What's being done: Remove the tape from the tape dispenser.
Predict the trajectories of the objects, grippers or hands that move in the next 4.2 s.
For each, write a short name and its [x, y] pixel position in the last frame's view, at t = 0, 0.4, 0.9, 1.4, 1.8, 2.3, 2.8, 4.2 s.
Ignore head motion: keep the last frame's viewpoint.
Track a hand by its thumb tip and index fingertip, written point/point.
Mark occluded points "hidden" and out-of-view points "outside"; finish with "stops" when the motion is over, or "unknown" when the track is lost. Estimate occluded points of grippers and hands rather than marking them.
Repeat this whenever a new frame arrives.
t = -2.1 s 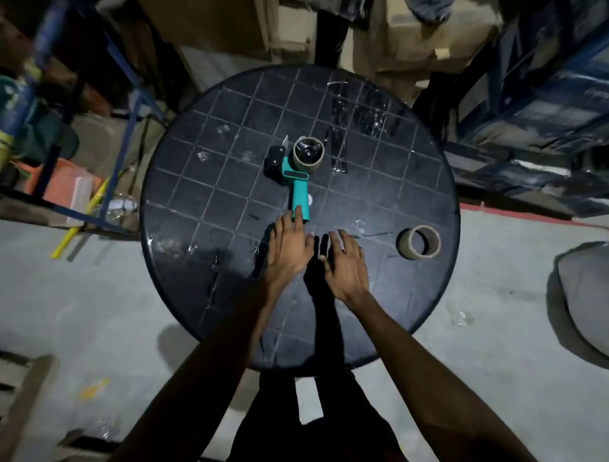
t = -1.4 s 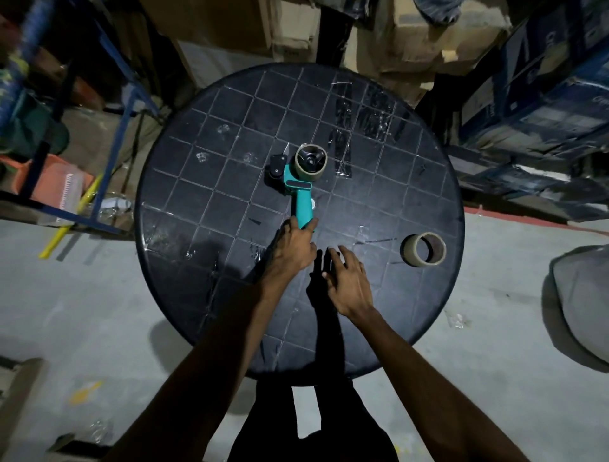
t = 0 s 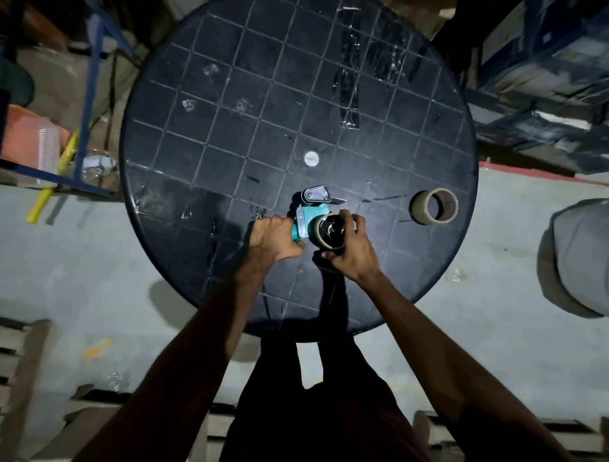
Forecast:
brown tape roll with loose end: [331, 231] [332, 238] [331, 237] [329, 240] [329, 237] [329, 236] [329, 238] [333, 245]
right hand: [323, 258]/[340, 215] [311, 255]/[326, 222] [305, 255]/[323, 229] [307, 255]/[323, 232] [308, 254]/[324, 232] [310, 251]/[327, 233] [306, 255]/[325, 234] [309, 265]/[345, 223]

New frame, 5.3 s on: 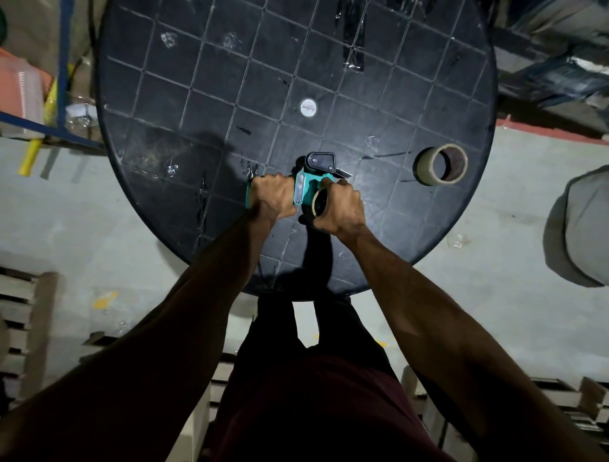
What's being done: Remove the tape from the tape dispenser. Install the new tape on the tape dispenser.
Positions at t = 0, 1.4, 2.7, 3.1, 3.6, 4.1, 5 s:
brown tape roll with loose end: [324, 201] [325, 205] [349, 210] [351, 213] [270, 220] [202, 197] [162, 161]
left hand: [290, 208]/[281, 200] [290, 203]/[282, 199] [292, 207]/[287, 193] [300, 227]/[285, 191] [238, 263]/[228, 250] [164, 242]/[159, 229] [148, 216]/[145, 203]
right hand: [298, 222]/[320, 187] [309, 234]/[325, 179] [332, 230]/[355, 188] [335, 244]/[355, 199] [273, 260]/[263, 214] [204, 230]/[183, 184] [182, 193]/[164, 149]

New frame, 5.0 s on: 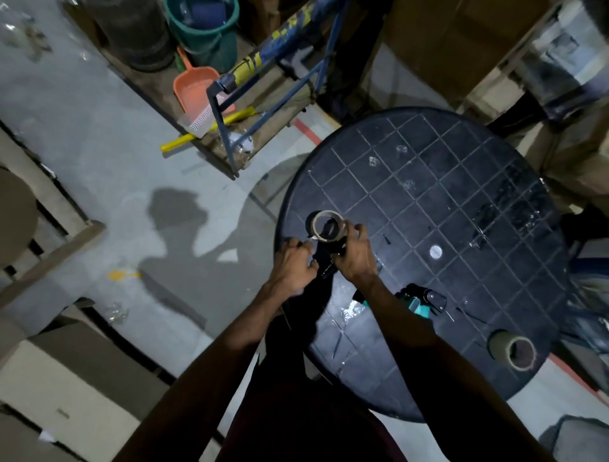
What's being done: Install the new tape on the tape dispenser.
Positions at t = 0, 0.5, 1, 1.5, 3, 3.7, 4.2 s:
brown tape roll: [513, 351] [513, 351] [513, 351] [517, 348] [421, 340] [430, 342] [428, 334]
left hand: [314, 263]/[312, 251] [394, 337]/[392, 321] [497, 397]/[491, 381] [506, 383]/[537, 357] [420, 370]/[448, 333] [430, 370]/[455, 337] [443, 368]/[457, 332]
right hand: [335, 259]/[345, 225] [414, 339]/[422, 311] [501, 403]/[508, 389] [497, 401]/[500, 392] [443, 361]/[439, 353] [417, 386]/[438, 356] [437, 352]/[439, 335]

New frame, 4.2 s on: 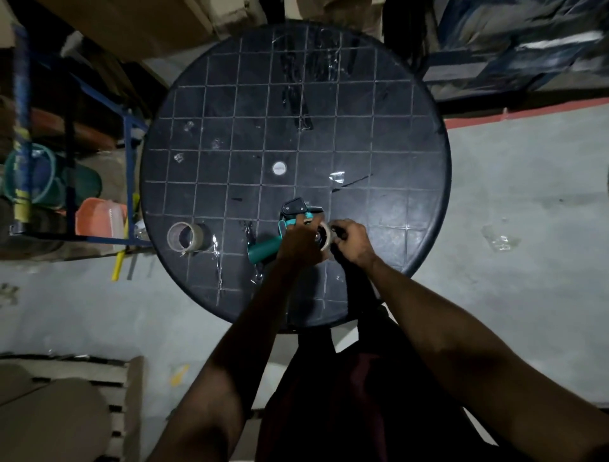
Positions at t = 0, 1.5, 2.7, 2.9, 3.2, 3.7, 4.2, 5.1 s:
teal tape dispenser: [284, 234] [305, 204] [301, 207] [292, 216] [291, 221] [284, 223] stops
brown tape roll: [319, 236] [301, 233] [302, 237] [309, 234] [313, 229] stops
left hand: [327, 255]/[319, 217] [307, 257]/[296, 210] [303, 226]/[287, 218] [279, 234]/[277, 199] [283, 241]/[275, 208] [298, 246]/[292, 207] [304, 246]/[300, 209] [313, 246]/[305, 204]
right hand: [337, 241]/[329, 227] [325, 235]/[326, 202] [329, 225]/[318, 205] [322, 213]/[300, 192] [319, 206]/[313, 186] [304, 251]/[317, 208] [312, 251]/[318, 208] [315, 245]/[322, 209]

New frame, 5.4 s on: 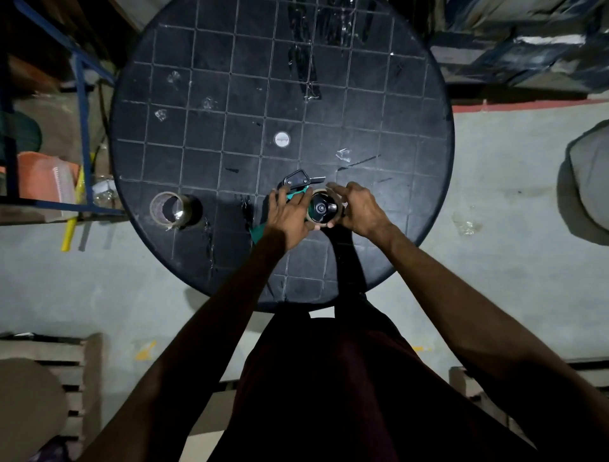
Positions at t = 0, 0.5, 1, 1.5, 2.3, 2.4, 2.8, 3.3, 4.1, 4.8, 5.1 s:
left hand: [316, 226]/[308, 186] [305, 218]/[314, 181] [313, 226]/[307, 186] [310, 223]/[308, 184] [311, 222]/[307, 187] [315, 228]/[304, 190] [312, 232]/[303, 195] [309, 227]/[302, 188] [320, 229]/[307, 192] [315, 220]/[310, 190] [312, 224]/[308, 212]
right hand: [330, 218]/[332, 187] [318, 227]/[337, 202] [328, 220]/[330, 188] [325, 226]/[342, 211] [322, 231]/[342, 219] [330, 225]/[342, 209] [328, 213]/[338, 197] [334, 227]/[335, 193] [331, 227]/[332, 193] [331, 222]/[334, 201] [331, 225]/[333, 202]

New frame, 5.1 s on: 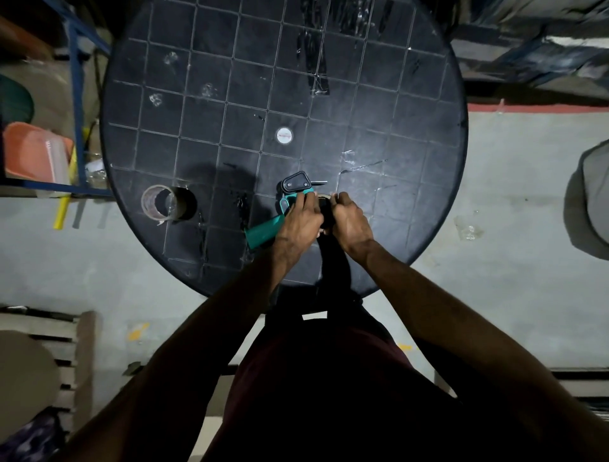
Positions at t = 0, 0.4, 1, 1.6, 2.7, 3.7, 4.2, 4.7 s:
teal tape dispenser: [286, 210] [287, 210] [289, 218] [297, 205] [319, 181] [323, 194] [324, 198] [324, 204]
brown tape roll: [324, 211] [326, 215] [318, 217] [330, 186] [332, 140] [330, 149] [330, 154] [328, 162]
left hand: [310, 228]/[306, 215] [315, 229]/[312, 194] [278, 243]/[279, 228] [282, 237]/[296, 229] [329, 168]/[309, 128] [330, 180]/[303, 150] [324, 184]/[301, 163] [329, 193]/[299, 165]
right hand: [329, 232]/[333, 208] [333, 231]/[331, 203] [333, 248]/[331, 217] [296, 207]/[317, 185] [329, 202]/[345, 146] [334, 207]/[356, 149] [333, 212]/[356, 153] [332, 218]/[354, 159]

